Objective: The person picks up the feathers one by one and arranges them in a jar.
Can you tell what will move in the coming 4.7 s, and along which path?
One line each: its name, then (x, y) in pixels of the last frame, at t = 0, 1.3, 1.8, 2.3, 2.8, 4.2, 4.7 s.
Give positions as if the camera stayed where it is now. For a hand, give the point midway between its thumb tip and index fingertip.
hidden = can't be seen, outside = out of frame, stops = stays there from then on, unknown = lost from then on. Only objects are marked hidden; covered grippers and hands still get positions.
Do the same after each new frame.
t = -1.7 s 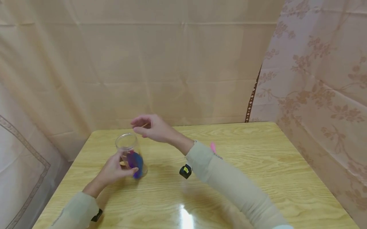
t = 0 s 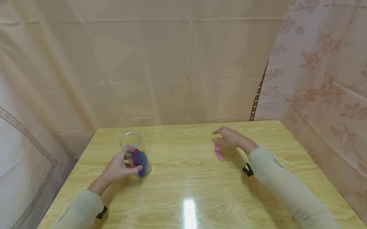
pink feather: (218, 152) (218, 151) (218, 152) (218, 151) (217, 151) (213, 144) (208, 142)
right hand: (214, 137) (217, 145) (216, 145) (216, 145) (216, 145) (212, 136) (206, 135)

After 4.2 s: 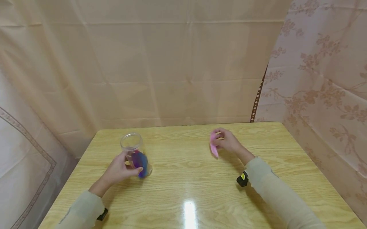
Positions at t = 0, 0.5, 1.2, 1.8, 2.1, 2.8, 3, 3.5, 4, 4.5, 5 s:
pink feather: (213, 146) (209, 144) (202, 140) (198, 139) (196, 139) (192, 138) (190, 138) (186, 138) (180, 138) (174, 137) (172, 137)
right hand: (212, 138) (207, 136) (200, 133) (196, 132) (194, 132) (190, 132) (188, 133) (183, 132) (177, 130) (172, 131) (169, 130)

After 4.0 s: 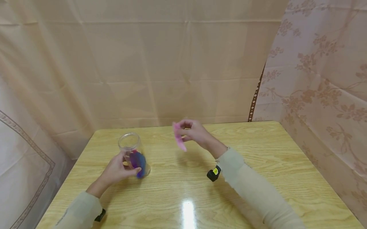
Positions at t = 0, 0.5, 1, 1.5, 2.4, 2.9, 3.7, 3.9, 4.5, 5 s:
pink feather: (178, 137) (172, 137) (170, 137) (166, 137) (153, 135) (146, 134) (142, 134) (139, 133) (130, 130) (125, 128)
right hand: (175, 130) (170, 131) (167, 130) (163, 131) (148, 128) (142, 127) (139, 126) (136, 125) (127, 123) (123, 120)

